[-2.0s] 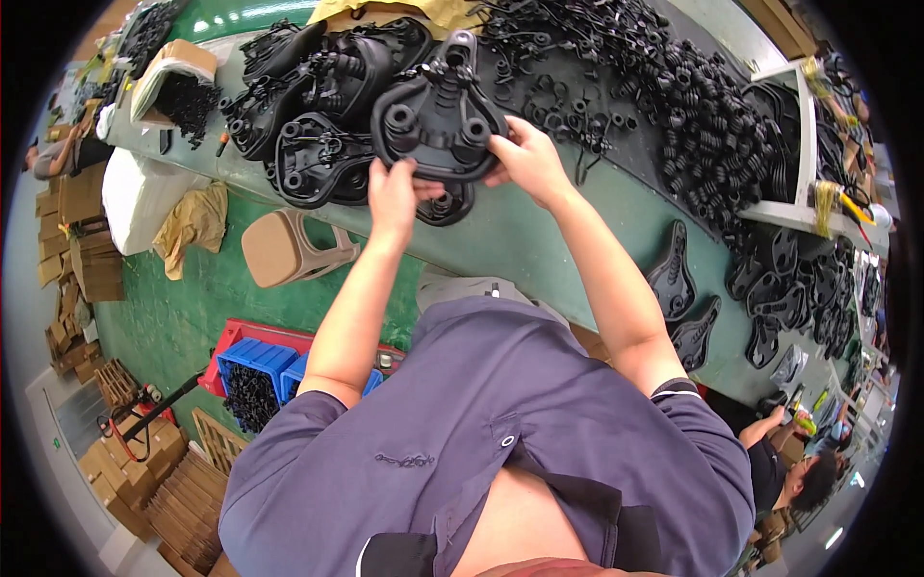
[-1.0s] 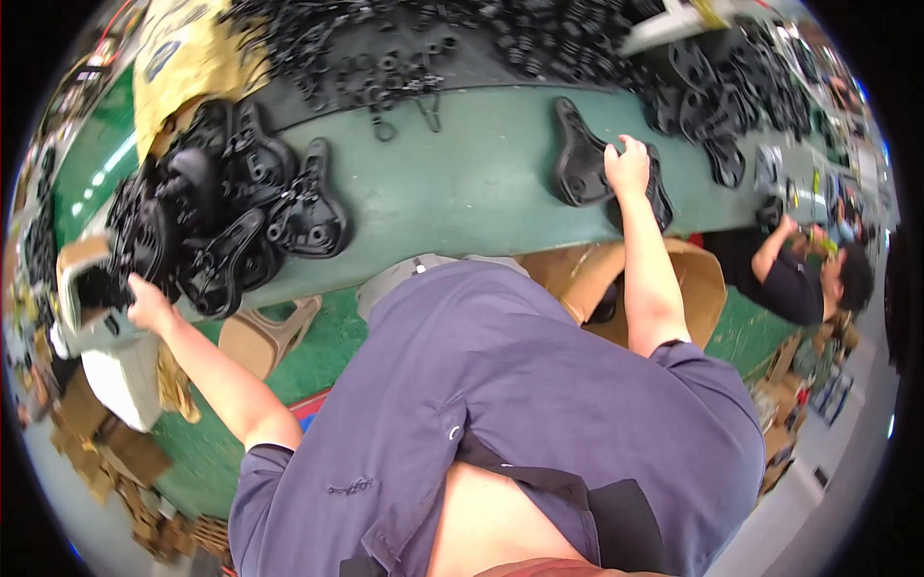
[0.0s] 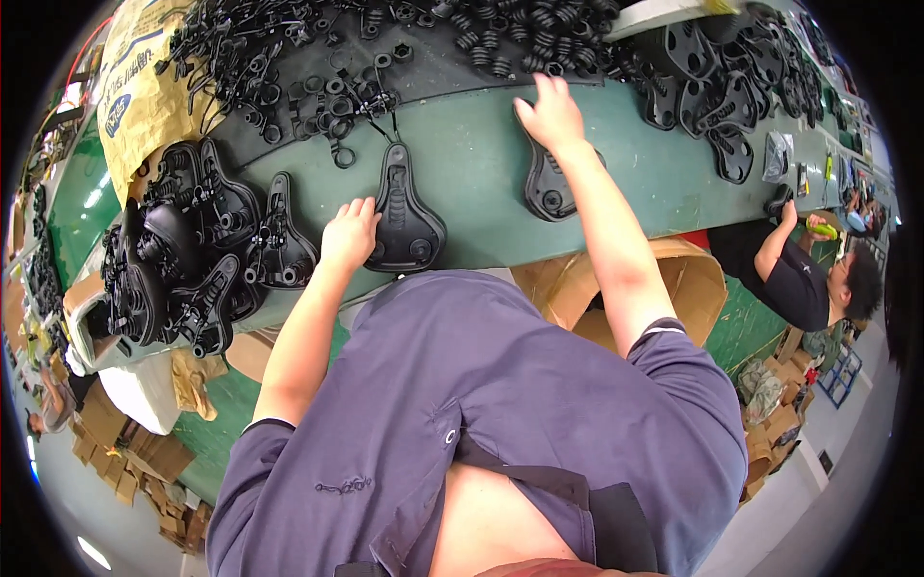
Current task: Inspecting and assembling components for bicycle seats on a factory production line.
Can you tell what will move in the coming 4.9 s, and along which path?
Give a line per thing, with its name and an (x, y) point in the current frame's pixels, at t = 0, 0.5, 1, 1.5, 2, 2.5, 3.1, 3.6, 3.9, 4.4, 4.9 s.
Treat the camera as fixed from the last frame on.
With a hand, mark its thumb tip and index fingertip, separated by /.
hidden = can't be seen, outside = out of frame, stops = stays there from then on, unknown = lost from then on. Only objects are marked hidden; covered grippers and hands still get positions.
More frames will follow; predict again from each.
black bicycle saddle shell: (401, 216) (390, 189) (381, 190) (390, 186) (392, 191) (392, 191) (392, 191) (389, 192) (391, 190) (383, 192) (376, 187)
pair of black coil springs: hidden (422, 112) (397, 218) (393, 224) (388, 223) (388, 223) (388, 223) (388, 223) (388, 223) (388, 223) (374, 229)
black wire saddle rail with clamp: hidden hidden hidden hidden (339, 98) (378, 116) (442, 157) (397, 171) (368, 155) (355, 182) (353, 182)
black plastic double ring: (339, 144) (339, 144) (339, 144) (339, 144) (342, 169) (350, 190) hidden hidden hidden hidden hidden
left hand: (375, 218)/(368, 203) (379, 189)/(368, 172) (388, 238)/(385, 219) (373, 204)/(362, 191) (349, 196)/(338, 188) (334, 180)/(346, 158) (370, 224)/(352, 219) (384, 241)/(368, 214) (383, 238)/(372, 213) (386, 235)/(369, 212) (381, 209)/(351, 194)
right hand: (517, 101)/(536, 76) (426, 128)/(424, 105) (406, 212)/(406, 200) (425, 225)/(413, 209) (392, 124)/(380, 120) (414, 128)/(415, 97) (451, 168)/(461, 123) (393, 136)/(391, 147) (367, 120)/(372, 136) (363, 191)/(379, 141) (370, 195)/(385, 143)

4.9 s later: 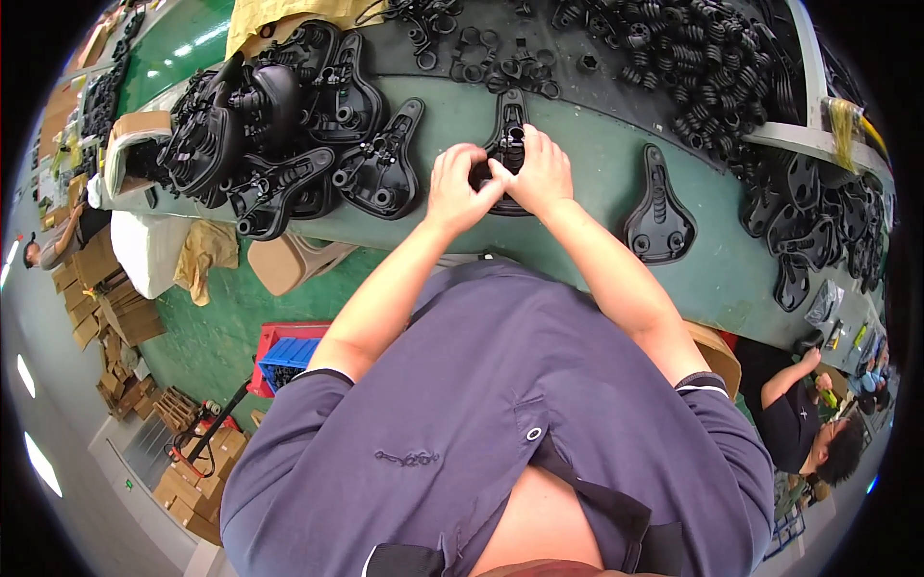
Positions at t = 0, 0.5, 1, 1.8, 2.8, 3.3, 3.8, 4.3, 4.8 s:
black bicycle saddle shell: (507, 159) (511, 156) (461, 172) (470, 151) stops
black bicycle saddle shell: (658, 212) (658, 212) (658, 212) (585, 194) (572, 176) (574, 194) (562, 190) stops
pair of black coil springs: (489, 195) (474, 194) (459, 193) (477, 164) stops
pair of black coil springs: hidden hidden hidden hidden (597, 143) (587, 170) (576, 194) (566, 217) (566, 217)
black wire saddle rail with clamp: (511, 141) (512, 133) (444, 157) (456, 121) stops
black wire saddle rail with clamp: hidden hidden hidden hidden hidden hidden hidden (528, 6) outside
left hand: (501, 181)/(478, 153) (503, 138)/(484, 135) (433, 190)/(442, 198) (469, 143)/(464, 134) (556, 179)/(563, 159) (552, 221)/(554, 211) (524, 119)/(522, 111) (502, 89)/(502, 80) (489, 97)/(491, 92)
right hand: (493, 163)/(528, 124) (496, 150)/(528, 116) (506, 169)/(516, 150) (600, 212)/(612, 199) (598, 155)/(603, 130) (586, 240)/(592, 216) (584, 183)/(599, 166) (504, 19)/(525, 5) (563, 2)/(555, 14)

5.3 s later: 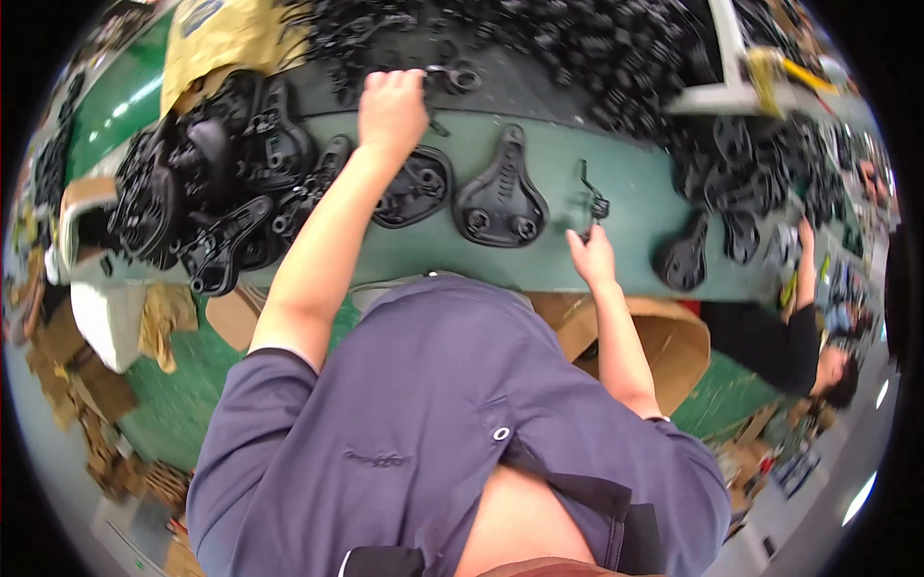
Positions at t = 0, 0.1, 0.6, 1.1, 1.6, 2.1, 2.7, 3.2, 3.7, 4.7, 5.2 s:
black bicycle saddle shell: (501, 198) (501, 198) (511, 197) (510, 196) (509, 194) (509, 190) (448, 147) (344, 95) (305, 100) (329, 91) (329, 91)
black bicycle saddle shell: (683, 257) (683, 257) (683, 257) (683, 257) (683, 257) (683, 257) (683, 257) (683, 257) (684, 253) (506, 203) (513, 210)
pair of black coil springs: (501, 224) (501, 224) (501, 224) (501, 224) hidden hidden (447, 176) (343, 115) (340, 108) (333, 95) (333, 95)
pair of black coil springs: hidden hidden hidden hidden hidden hidden hidden hidden hidden (617, 126) (541, 140)
black wire saddle rail with clamp: (593, 202) (586, 219) (584, 214) (553, 170) (514, 173) (513, 166) (434, 120) (320, 74) (280, 95) (300, 81) (300, 81)
left hand: (413, 92)/(417, 77) (431, 114)/(431, 97) (498, 213)/(489, 209) (479, 231)/(489, 206) (504, 211)/(486, 181) (514, 187)/(490, 166) (441, 203)/(447, 198) (353, 147)/(366, 145) (318, 135)/(328, 141) (495, 181)/(474, 167) (534, 159)/(513, 127)
right hand: (570, 233)/(584, 236) (563, 240)/(586, 233) (572, 222)/(598, 200) (547, 145)/(538, 158) (498, 191)/(531, 157) (499, 191)/(532, 157) (464, 149)/(473, 106) (397, 72)/(415, 46) (683, 214)/(698, 222) (586, 141)/(608, 127) (541, 152)/(543, 128)

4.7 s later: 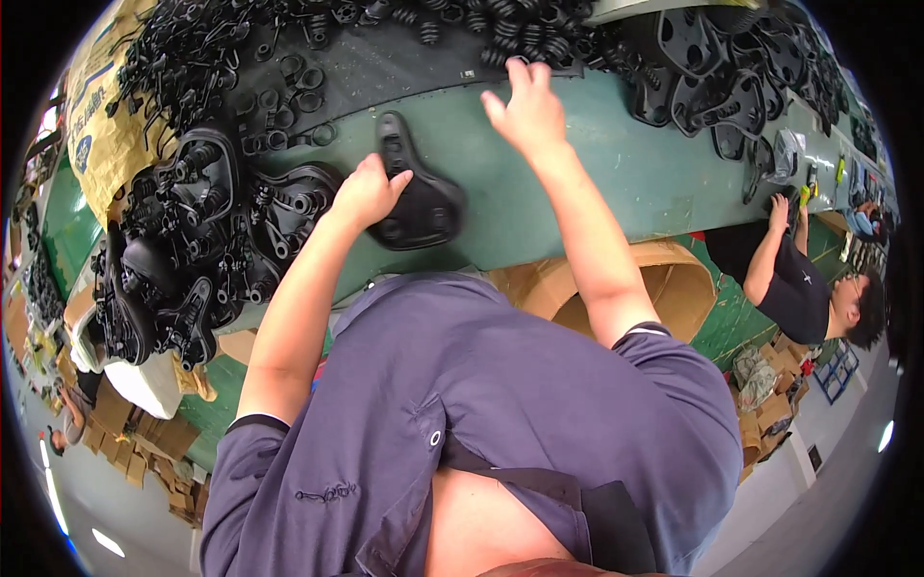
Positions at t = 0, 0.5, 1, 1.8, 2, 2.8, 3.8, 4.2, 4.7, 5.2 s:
black bicycle saddle shell: (416, 195) (404, 219) (399, 200) (395, 208) (395, 208) (395, 208) (407, 198) (407, 198) (410, 198) (400, 192)
pair of black coil springs: (520, 62) (411, 128) (408, 233) stops
black wire saddle rail with clamp: hidden hidden hidden hidden (242, 65) (248, 55) (496, 187) (480, 182) (411, 173) (396, 178)
left hand: (397, 175)/(375, 165) (407, 156)/(378, 125) (396, 250)/(398, 228) (344, 164)/(336, 155) (306, 127)/(301, 123) (312, 130)/(307, 124) (385, 250)/(390, 224) (386, 255)/(386, 228) (384, 247)/(387, 219) (396, 207)/(363, 181)
right hand: (485, 95)/(511, 66) (418, 140)/(410, 112) (425, 245)/(417, 225) (342, 120)/(348, 104) (241, 77)/(262, 54) (241, 41)/(250, 69) (489, 207)/(518, 178) (461, 183)/(492, 155) (374, 165)/(420, 152) (389, 209)/(417, 158)

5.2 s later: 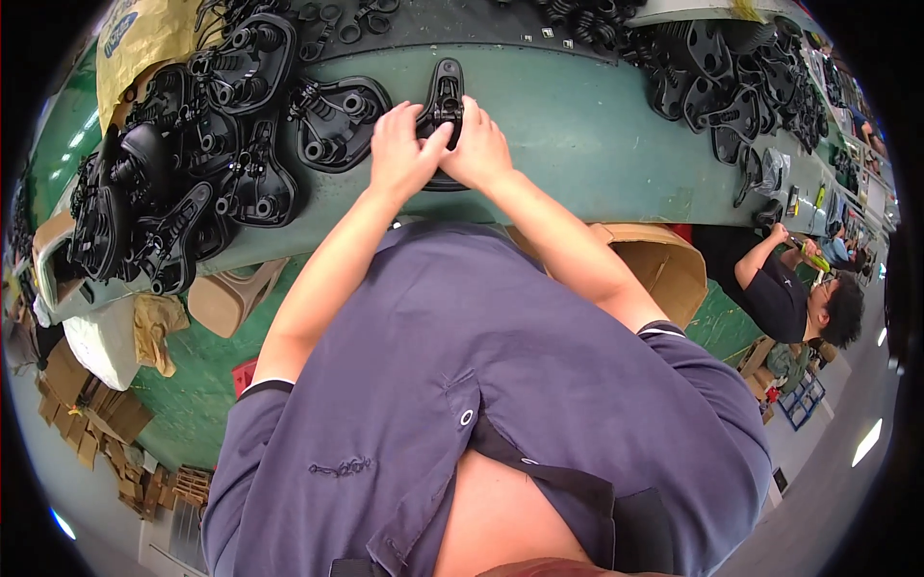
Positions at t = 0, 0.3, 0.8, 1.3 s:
black bicycle saddle shell: (443, 130) (444, 125) (450, 137) (231, 112)
pair of black coil springs: (447, 164) (447, 160) (447, 154) (227, 145)
black wire saddle rail with clamp: (448, 111) (446, 107) (456, 110) (199, 92)
left hand: (446, 134)/(414, 107) (447, 124)/(426, 108) (407, 175)/(392, 177) (259, 152)/(274, 136)
right hand: (432, 140)/(468, 100) (438, 131)/(466, 102) (458, 149)/(478, 129) (264, 140)/(286, 79)

